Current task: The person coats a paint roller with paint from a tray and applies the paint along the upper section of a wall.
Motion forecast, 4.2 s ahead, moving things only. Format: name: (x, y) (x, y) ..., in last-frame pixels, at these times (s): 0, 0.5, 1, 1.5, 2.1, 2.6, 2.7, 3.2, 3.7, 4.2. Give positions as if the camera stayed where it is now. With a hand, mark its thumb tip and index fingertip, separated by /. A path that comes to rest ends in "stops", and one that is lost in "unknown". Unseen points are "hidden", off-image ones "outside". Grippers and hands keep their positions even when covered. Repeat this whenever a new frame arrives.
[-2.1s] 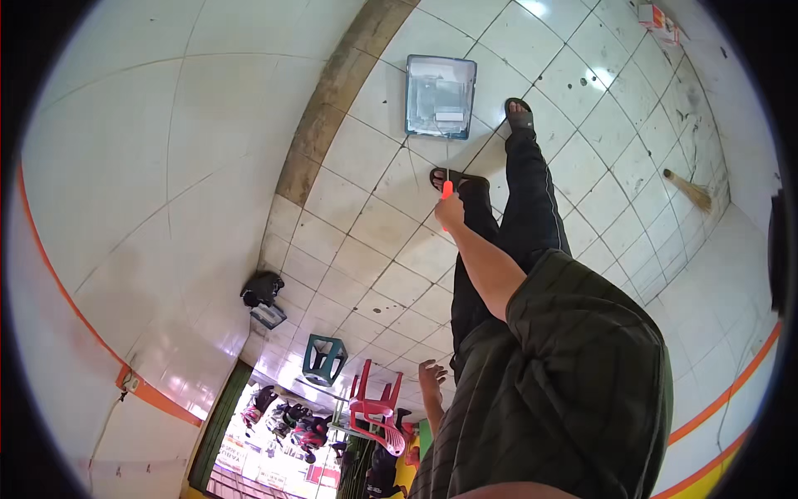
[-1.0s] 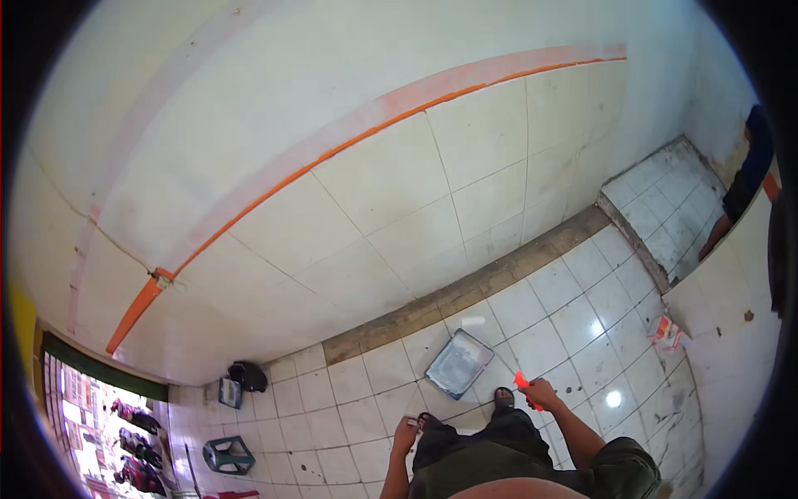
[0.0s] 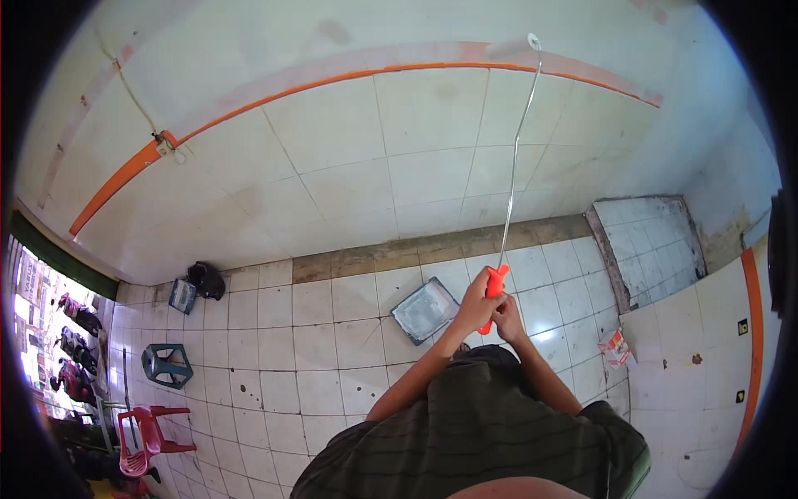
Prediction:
paint roller with orange handle: (512, 185) (538, 178) (542, 120) (503, 102) (497, 118) (489, 115) (488, 115) (486, 117) (474, 118) (464, 117)
left hand: (503, 296)/(499, 281) (493, 267)/(487, 254) (519, 203)/(515, 193) (509, 187)/(500, 189) (505, 201)/(502, 205) (498, 197)/(498, 199) (497, 195)/(497, 198) (497, 199)/(496, 200) (489, 197)/(489, 200) (477, 199)/(477, 199)
right hand: (486, 308)/(485, 301) (536, 197)/(517, 196) (550, 122)/(535, 125) (508, 97)/(501, 104) (499, 113)/(497, 120) (491, 110)/(490, 118) (489, 110)/(489, 117) (488, 112)/(487, 118) (476, 111)/(476, 119) (465, 111)/(465, 118)

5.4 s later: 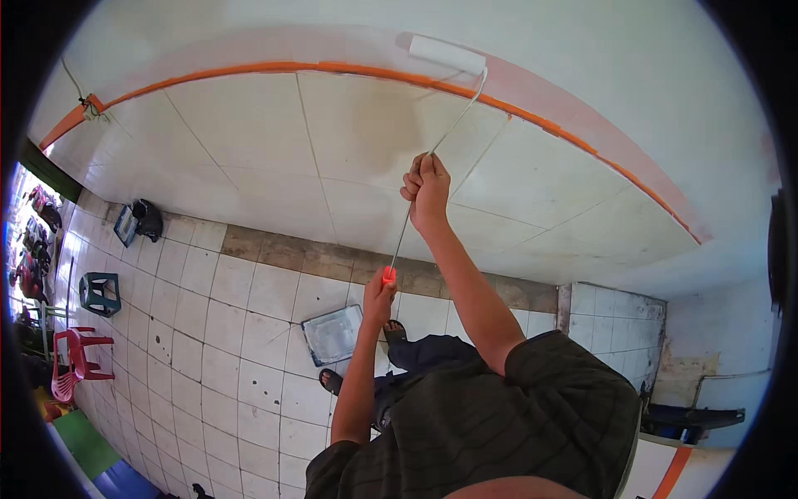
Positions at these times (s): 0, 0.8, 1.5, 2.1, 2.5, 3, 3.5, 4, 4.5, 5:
paint roller with orange handle: (431, 153) (449, 182) (473, 174) (477, 177) (474, 186) (476, 169) (475, 172) (467, 189) (465, 169) (459, 183)
left hand: (393, 281)/(396, 275) (407, 299)/(408, 300) (423, 291)/(424, 291) (435, 297)/(437, 297) (441, 300)/(442, 303) (432, 295)/(434, 295) (430, 302)/(432, 304) (432, 311)/(432, 315) (423, 300)/(425, 301) (423, 308)/(423, 315)
right hand: (425, 155)/(420, 170) (448, 181)/(442, 197) (475, 174)/(466, 187) (478, 177)/(470, 190) (474, 185)/(468, 197) (479, 169)/(471, 183) (476, 172)/(469, 187) (469, 189)/(463, 202) (466, 169)/(460, 184) (458, 185)/(454, 199)

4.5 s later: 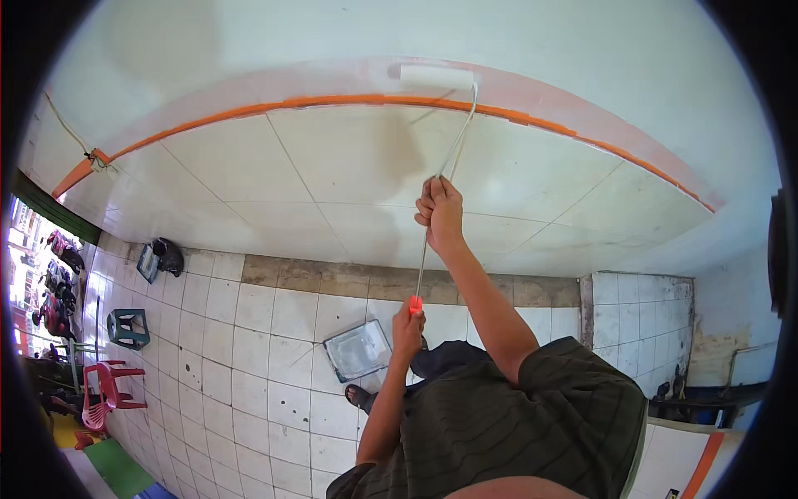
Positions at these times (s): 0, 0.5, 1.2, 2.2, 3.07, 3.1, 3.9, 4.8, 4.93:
paint roller with orange handle: (439, 176) (436, 191) (419, 187) (407, 157) (393, 161) (393, 165) (411, 170) (488, 188) (488, 201)
left hand: (419, 309)/(421, 311) (420, 318)/(421, 324) (409, 318)/(411, 320) (389, 298)/(391, 295) (381, 296)/(384, 301) (383, 298)/(385, 303) (392, 301)/(394, 302) (456, 311)/(456, 312) (462, 317)/(462, 318)
right hand: (434, 176)/(430, 192) (430, 193)/(427, 207) (413, 187)/(410, 203) (403, 159)/(397, 176) (386, 168)/(384, 183) (386, 170)/(384, 185) (405, 173)/(404, 190) (489, 188)/(484, 201) (487, 199)/(483, 209)

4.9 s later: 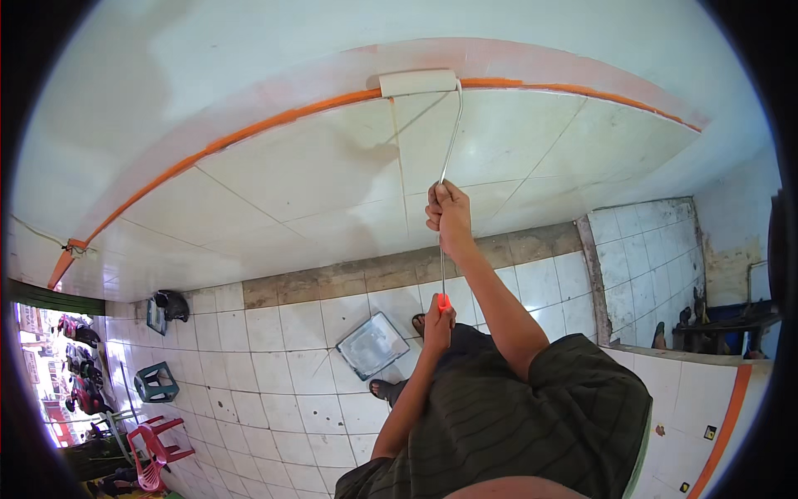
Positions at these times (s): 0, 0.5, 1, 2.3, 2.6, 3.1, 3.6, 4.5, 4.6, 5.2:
paint roller with orange handle: (441, 181) (445, 163) (422, 155) (403, 154) (410, 180) (440, 182) (486, 204) (462, 177) (458, 163) (458, 164)
left hand: (448, 304)/(448, 305) (453, 292)/(452, 294) (426, 287)/(427, 287) (416, 292)/(418, 294) (430, 307)/(432, 310) (432, 316)/(432, 317) (465, 334)/(465, 336) (470, 294)/(469, 302) stops
right hand: (435, 183)/(433, 195) (439, 167)/(436, 182) (416, 159)/(412, 175) (397, 162)/(395, 177) (403, 187)/(402, 199) (437, 191)/(435, 208) (486, 212)/(482, 230) (463, 176)/(463, 190) (460, 167)/(460, 178) (461, 165)/(459, 179)

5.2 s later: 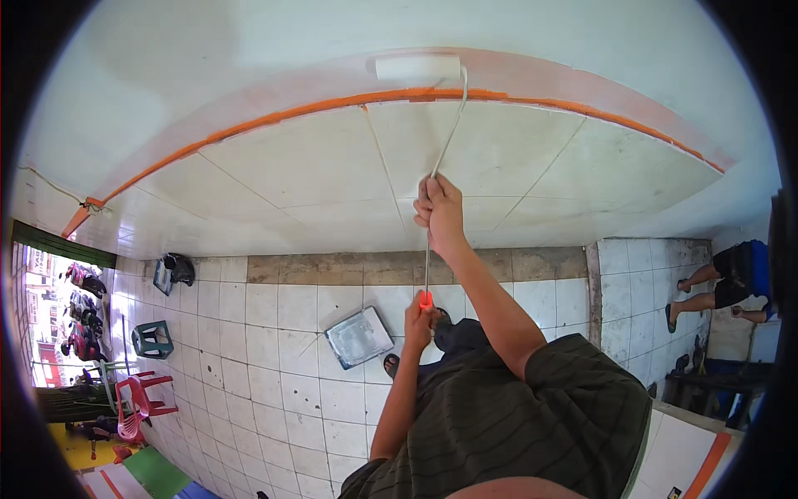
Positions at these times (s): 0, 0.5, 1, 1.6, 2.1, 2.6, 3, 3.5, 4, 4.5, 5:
paint roller with orange handle: (434, 175) (433, 181) (466, 183) (475, 167) (476, 166) (478, 172) (470, 183) (460, 168) (460, 145) (438, 174) (437, 182)
left hand: (431, 303)/(432, 308) (432, 305)/(433, 310) (451, 305)/(448, 311) (456, 292)/(456, 296) (461, 287)/(460, 294) (467, 292)/(466, 299) (460, 303)/(459, 308) (447, 289)/(446, 295) (444, 277)/(442, 279) (436, 291)/(439, 299) (440, 299)/(441, 304)
right hand: (429, 177)/(424, 191) (428, 183)/(423, 197) (461, 188)/(459, 203) (472, 171)/(470, 186) (474, 171)/(471, 184) (476, 174)/(471, 188) (471, 181)/(464, 199) (456, 171)/(453, 186) (458, 148)/(455, 167) (433, 176)/(429, 189) (431, 187)/(428, 196)

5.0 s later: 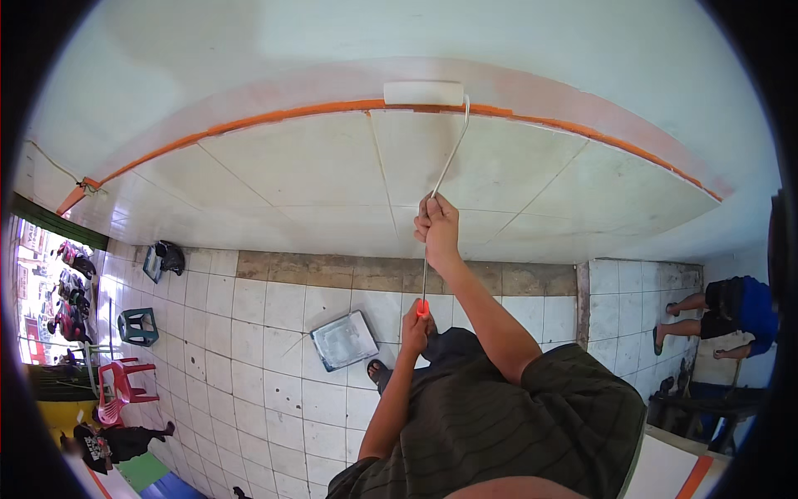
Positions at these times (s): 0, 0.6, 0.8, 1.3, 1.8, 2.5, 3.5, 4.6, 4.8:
paint roller with orange handle: (434, 193) (484, 200) (484, 205) (481, 203) (486, 184) (474, 198) (468, 162) (528, 195) (533, 180)
left hand: (428, 310)/(429, 315) (456, 311)/(453, 316) (461, 316)/(461, 318) (460, 312)/(460, 313) (464, 299)/(464, 301) (461, 312)/(460, 315) (445, 290)/(444, 289) (502, 303)/(502, 304) (503, 289)/(502, 292)
right hand: (428, 199)/(424, 208) (482, 203)/(477, 216) (485, 205)/(478, 217) (480, 204)/(476, 217) (489, 185)/(483, 199) (474, 198)/(469, 214) (468, 167)/(461, 182) (533, 198)/(530, 211) (538, 185)/(535, 198)

